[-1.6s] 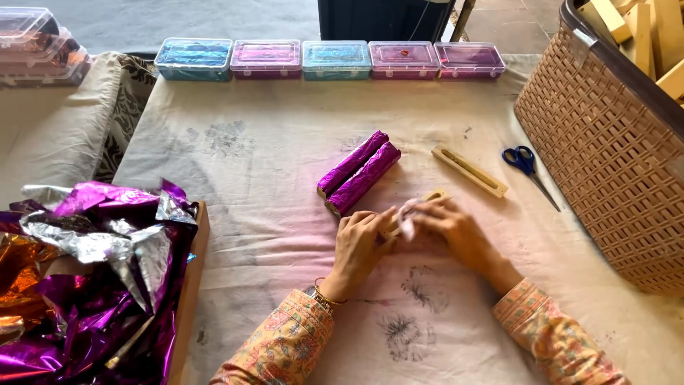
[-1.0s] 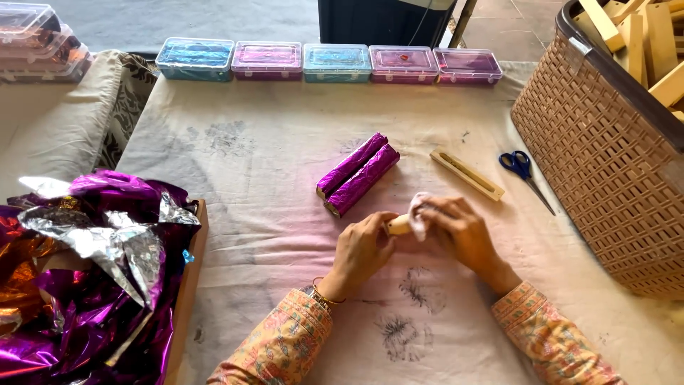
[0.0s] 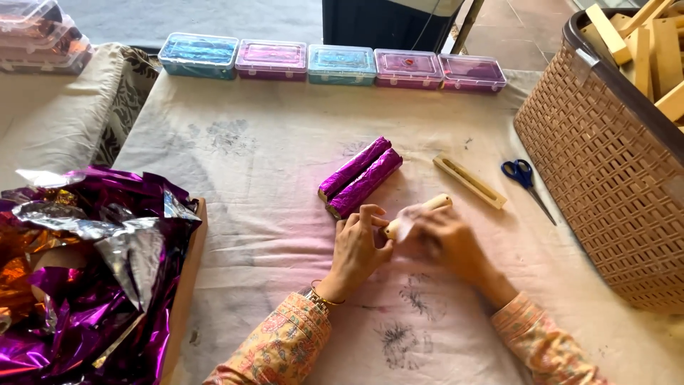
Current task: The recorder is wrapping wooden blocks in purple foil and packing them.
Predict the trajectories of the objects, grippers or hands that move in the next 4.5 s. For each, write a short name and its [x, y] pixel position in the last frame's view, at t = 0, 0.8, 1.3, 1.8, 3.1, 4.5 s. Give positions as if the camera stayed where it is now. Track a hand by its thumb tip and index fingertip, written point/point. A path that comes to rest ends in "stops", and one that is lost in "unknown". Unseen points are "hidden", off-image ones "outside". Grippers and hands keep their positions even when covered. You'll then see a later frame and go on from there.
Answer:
pale pink wiping cloth: [409, 220] [431, 202] [410, 222] [392, 233] [390, 233] [492, 198]
right hand: [425, 237]/[413, 219] [437, 222]/[431, 204] [422, 233]/[410, 214] [410, 247]/[395, 228] [410, 242]/[393, 223] [494, 204]/[486, 194]

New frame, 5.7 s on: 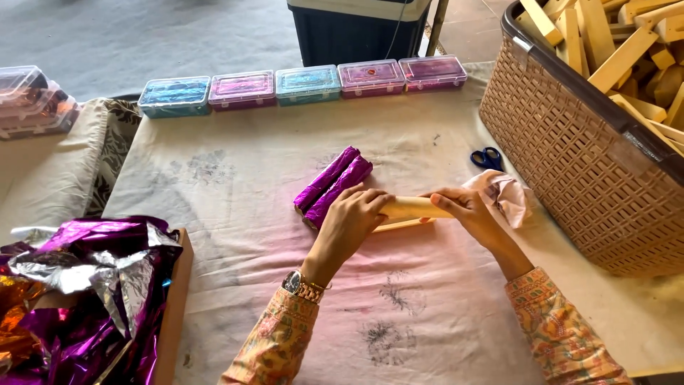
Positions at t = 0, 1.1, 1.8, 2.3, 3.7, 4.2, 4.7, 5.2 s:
slotted wooden block: [404, 224] [400, 224] [397, 226] [400, 222] [412, 195] hidden hidden hidden
slotted wooden block: [414, 206] [399, 216] [396, 218] [400, 213] [409, 202] [401, 209] [390, 219] [373, 236]
smooth oval stone: [46, 298] [46, 298] [46, 298] [46, 298] [46, 298] [46, 298] [46, 298] [24, 315]
left hand: [388, 218]/[393, 192] [376, 225]/[375, 208] [373, 219]/[368, 214] [373, 228]/[376, 204] [87, 253]/[75, 260] [90, 274]/[70, 285] [64, 299]/[49, 282] [74, 324]/[51, 266]
right hand: [433, 199]/[421, 197] [419, 223]/[413, 203] [416, 219]/[415, 207] [410, 224]/[411, 199] [422, 215]/[426, 195] unknown

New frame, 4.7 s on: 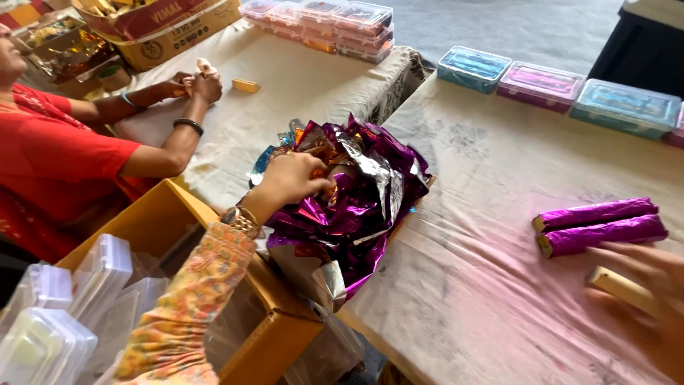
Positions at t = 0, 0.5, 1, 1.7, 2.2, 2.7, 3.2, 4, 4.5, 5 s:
purple and silver foil sheet: hidden hidden [376, 183] [380, 183] [456, 274] [407, 308] [444, 314] outside [672, 287] [672, 319]
smooth oval stone: [340, 179] [325, 183] [319, 166] [331, 179] [323, 183] [328, 188] [318, 188] [315, 200] stops
left hand: [327, 184]/[323, 168] [323, 204]/[328, 159] [321, 184]/[322, 150] [334, 201]/[329, 170] [328, 202]/[323, 170] [329, 213]/[328, 169] [319, 185]/[310, 181] outside [671, 239]/[641, 198] outside

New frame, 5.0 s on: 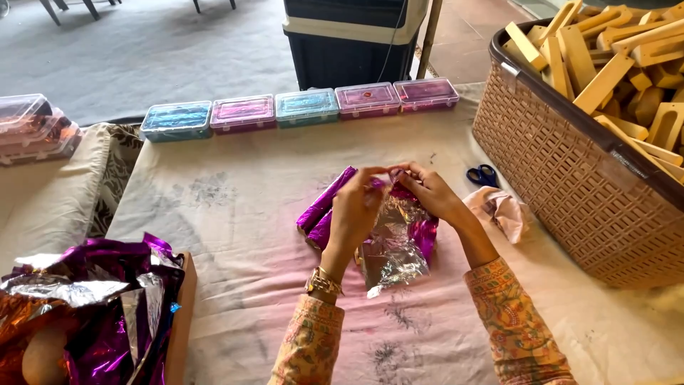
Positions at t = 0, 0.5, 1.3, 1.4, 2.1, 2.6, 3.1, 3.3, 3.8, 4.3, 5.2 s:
slotted wooden block: hidden hidden hidden hidden hidden [477, 201] [416, 235] [406, 273] [397, 272] [407, 213] [402, 264]
slotted wooden block: hidden hidden hidden hidden [392, 242] [458, 191] [399, 225] [391, 263] [389, 264] [413, 211] [398, 253]
purple and silver foil sheet: [395, 235] [382, 221] [402, 239] [403, 235] [351, 218] [384, 206] [389, 245] [392, 242] [395, 241] [395, 242] [383, 226]
left hand: [381, 187]/[379, 166] [337, 177]/[330, 170] [377, 179]/[371, 172] [363, 177]/[366, 172] [343, 192]/[338, 165] [349, 192]/[367, 188] [380, 210]/[395, 206] [392, 224]/[394, 199] [403, 209]/[400, 195] [414, 274]/[393, 254] [366, 270]/[375, 236]
right hand: [398, 185]/[393, 172] [396, 195]/[388, 180] [400, 170]/[393, 162] [410, 169]/[397, 162] [411, 257]/[398, 233] [479, 217]/[473, 189] [422, 230]/[409, 205] [417, 265]/[399, 244] [417, 274]/[399, 254] [419, 242]/[417, 217] [422, 269]/[408, 245]

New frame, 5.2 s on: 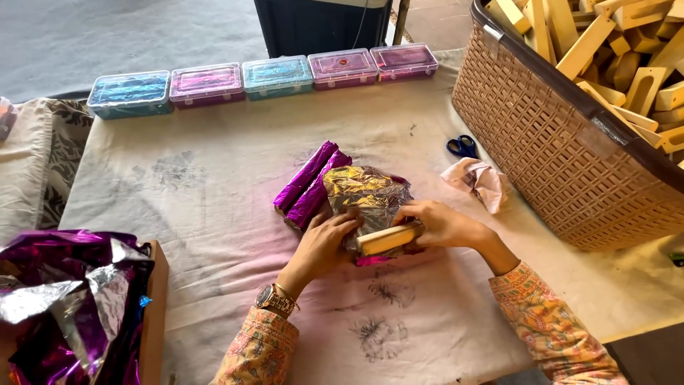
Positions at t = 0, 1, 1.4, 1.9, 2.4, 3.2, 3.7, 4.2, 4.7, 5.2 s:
purple and silver foil sheet: [370, 207] [373, 197] [372, 195] [365, 194] [370, 203] [387, 219] [392, 224] [390, 218] [382, 217] [377, 212]
left hand: [354, 252]/[361, 218] [364, 250]/[364, 223] [375, 256]/[368, 222] [373, 249]/[369, 230] [365, 255]/[366, 223] [346, 245]/[344, 232] [405, 281]/[393, 274] [356, 249]/[359, 250] [372, 235]/[371, 223] [365, 235]/[362, 224]
right hand: [411, 249]/[396, 225] [407, 252]/[394, 225] [411, 246]/[397, 224] [405, 244]/[393, 218] [413, 246]/[397, 220] [415, 237]/[404, 220] [415, 230]/[409, 218] [412, 228]/[405, 215] [402, 231]/[399, 216] [402, 233]/[399, 217]

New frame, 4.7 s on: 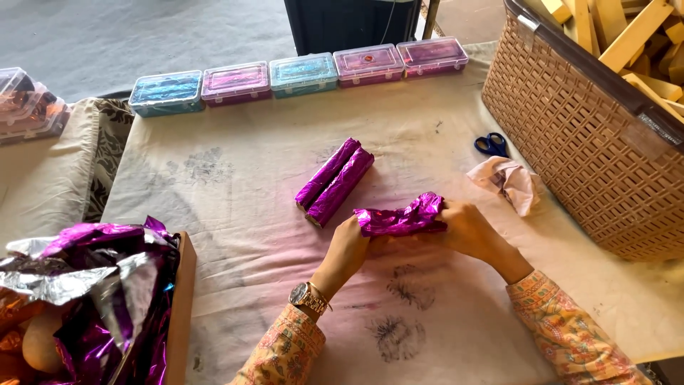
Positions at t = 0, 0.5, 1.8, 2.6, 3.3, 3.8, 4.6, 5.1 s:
purple and silver foil sheet: [400, 217] [396, 212] [397, 214] [396, 214] [395, 210] [396, 209] [411, 211] [415, 213]
left hand: [389, 235]/[389, 223] [383, 234]/[379, 223] [379, 234]/[371, 219] [377, 233]/[367, 218] [378, 230]/[362, 220] [374, 222]/[359, 219] [404, 220]/[393, 198] [403, 219]/[403, 205]
right hand: [421, 231]/[418, 216] [421, 233]/[418, 217] [421, 229]/[417, 207] [423, 222]/[422, 205] [424, 226]/[421, 201] [422, 218]/[425, 203] [423, 219]/[424, 203] [427, 201]/[431, 175]

